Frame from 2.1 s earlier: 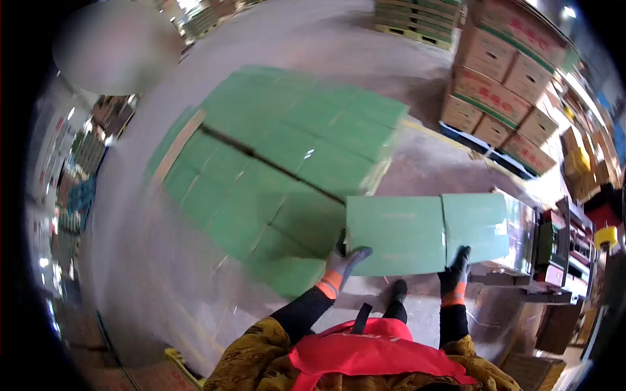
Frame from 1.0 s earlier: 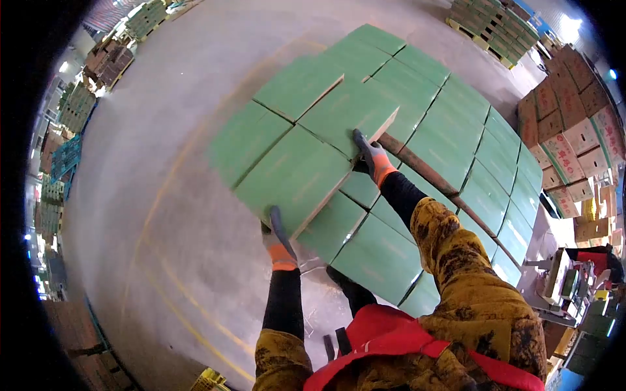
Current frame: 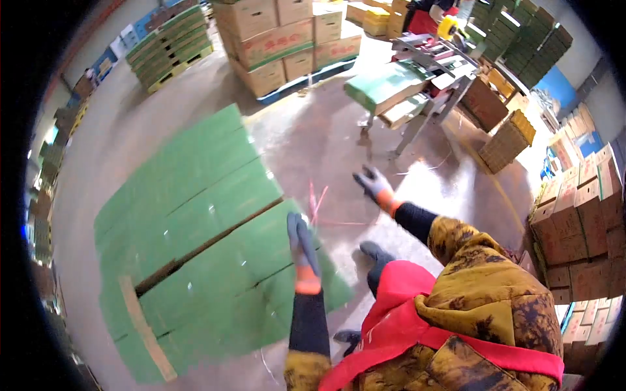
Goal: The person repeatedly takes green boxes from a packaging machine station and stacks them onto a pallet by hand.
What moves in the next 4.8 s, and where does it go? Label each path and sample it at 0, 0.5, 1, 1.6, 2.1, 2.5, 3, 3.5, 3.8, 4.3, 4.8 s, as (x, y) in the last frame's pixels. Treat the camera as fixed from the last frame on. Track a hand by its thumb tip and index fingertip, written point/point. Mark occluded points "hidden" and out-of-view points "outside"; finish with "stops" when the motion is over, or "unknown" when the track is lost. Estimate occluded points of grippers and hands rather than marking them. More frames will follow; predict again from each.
pair of green boxes: (389, 84) (400, 61) (393, 65) (319, 109) (161, 321) (156, 322) stops
pair of green boxes: hidden hidden hidden hidden hidden hidden (377, 76) (398, 74) (384, 82) (347, 99) (201, 292)
left hand: (301, 230)/(295, 217) (374, 92)/(370, 93) (359, 102)/(352, 99) (301, 189)/(296, 185) (199, 379)/(194, 374) (183, 374)/(180, 373) (319, 133)/(315, 136) (373, 86)/(370, 89) (352, 94)/(350, 97) (309, 127)/(305, 127) (233, 365)/(231, 358)
right hand: (355, 176)/(363, 166) (411, 76)/(416, 75) (409, 81)/(408, 89) (356, 98)/(347, 106) (150, 284)/(161, 288) (152, 292)/(154, 287) (364, 103)/(367, 82) (424, 78)/(421, 83) (410, 79)/(405, 89) (382, 91)/(376, 93) (196, 252)/(206, 257)

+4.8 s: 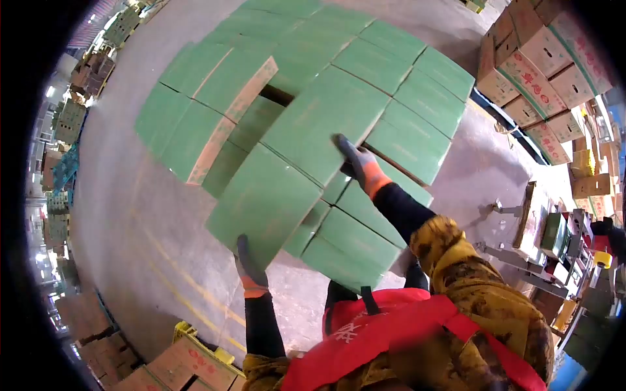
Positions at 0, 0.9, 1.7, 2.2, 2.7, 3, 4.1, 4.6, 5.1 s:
pair of green boxes: (298, 161) (262, 132) stops
pair of green boxes: hidden hidden (548, 231) (537, 220) (384, 194) (336, 183) hidden hidden hidden
left hand: (242, 240)/(244, 228) (266, 213)/(254, 205) (542, 217)/(537, 214) (515, 210)/(509, 207) (335, 279)/(332, 264) (294, 260)/(296, 248) (502, 214)/(502, 210) (543, 217)/(530, 211) (541, 216)/(534, 213)
right hand: (344, 139)/(340, 148) (418, 173)/(415, 168) (557, 249)/(552, 246) (548, 239)/(546, 234) (428, 184)/(419, 183) (373, 170)/(378, 174) (550, 267)/(542, 266) (558, 266)/(552, 263) (561, 252)/(555, 249)

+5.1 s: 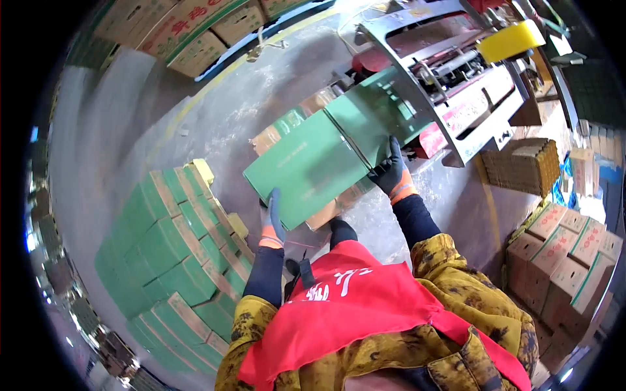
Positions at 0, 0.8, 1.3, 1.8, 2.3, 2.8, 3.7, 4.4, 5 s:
pair of green boxes: (337, 145) (245, 258) (215, 359) (211, 347) (220, 332) hidden hidden (209, 330) (209, 330)
pair of green boxes: hidden hidden hidden hidden hidden (289, 185) (318, 165) (115, 251) (98, 275)
left hand: (274, 195)/(275, 187) (242, 275)/(236, 266) (248, 376)/(248, 369) (245, 370)/(246, 361) (252, 360)/(249, 353) (220, 271)/(215, 260) (343, 112)/(347, 123) (116, 246)/(127, 248) (100, 283)/(101, 279)
right hand: (389, 143)/(383, 141) (309, 220)/(310, 200) (217, 335)/(220, 327) (213, 321)/(219, 313) (228, 306)/(229, 306) (285, 247)/(287, 235) (259, 200)/(270, 213) (84, 224)/(89, 230) (78, 252)/(80, 254)

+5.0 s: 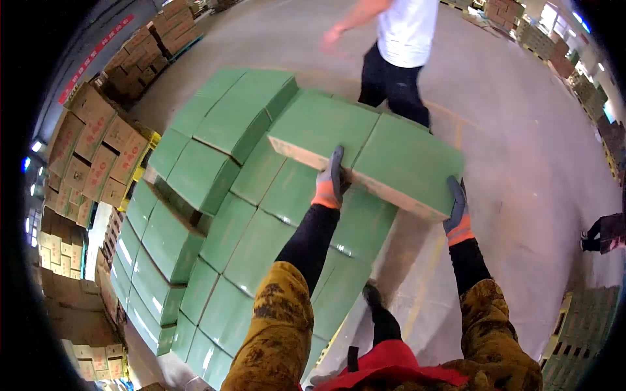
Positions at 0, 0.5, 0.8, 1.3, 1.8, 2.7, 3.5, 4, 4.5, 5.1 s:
pair of green boxes: (367, 152) (345, 119) (346, 111) stops
pair of green boxes: hidden hidden outside outside outside (320, 251) (316, 158) stops
left hand: (335, 153)/(338, 165) (302, 190)/(296, 187) outside outside outside (287, 261)/(293, 252) (278, 234)/(281, 227) unknown
right hand: (454, 182)/(450, 168) (427, 145)/(427, 136) (222, 343)/(215, 323) outside outside (427, 286)/(423, 270) (410, 205)/(416, 193) unknown

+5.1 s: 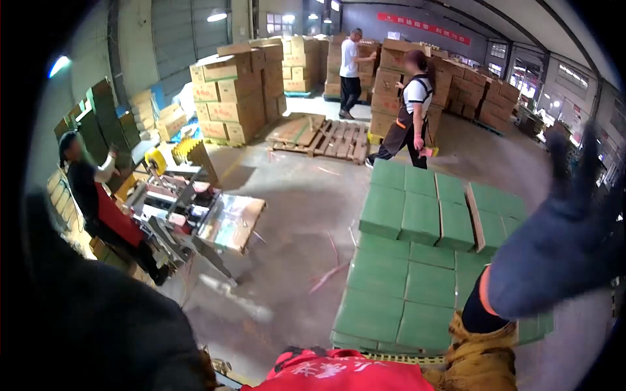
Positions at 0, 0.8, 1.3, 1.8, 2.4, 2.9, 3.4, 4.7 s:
left hand: (231, 308)/(202, 263) (208, 305)/(211, 308) (210, 262)/(211, 270) (217, 264)/(217, 273) (217, 278)/(217, 287) (193, 248)/(198, 254) (197, 230)/(208, 238) (188, 217)/(195, 220)
right hand: (492, 260)/(515, 181) (308, 292)/(310, 290) (305, 295)/(310, 296) (328, 310)/(331, 312) (339, 295)/(340, 295) (319, 277)/(319, 276) (277, 249)/(278, 247) (262, 242)/(262, 235)

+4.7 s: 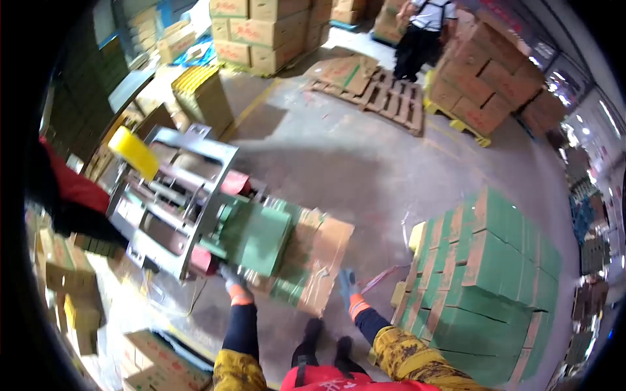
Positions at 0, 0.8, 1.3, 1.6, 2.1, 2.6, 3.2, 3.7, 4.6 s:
pair of green boxes: (249, 235) (249, 235) (273, 244) (299, 249) (365, 278) (506, 366) (526, 352) (527, 350) hidden
left hand: (220, 264)/(228, 257) (226, 268)/(232, 261) (230, 255)/(240, 248) (253, 257)/(252, 248) (326, 292)/(320, 278) (502, 365)/(497, 357) (529, 344)/(520, 344) (497, 352)/(492, 349) (225, 324)/(240, 319)
right hand: (340, 284)/(339, 271) (349, 279)/(342, 276) (332, 276)/(342, 265) (349, 271)/(355, 261) (417, 302)/(411, 292) outside (505, 386)/(504, 383) (510, 388)/(514, 388) (405, 314)/(400, 310)

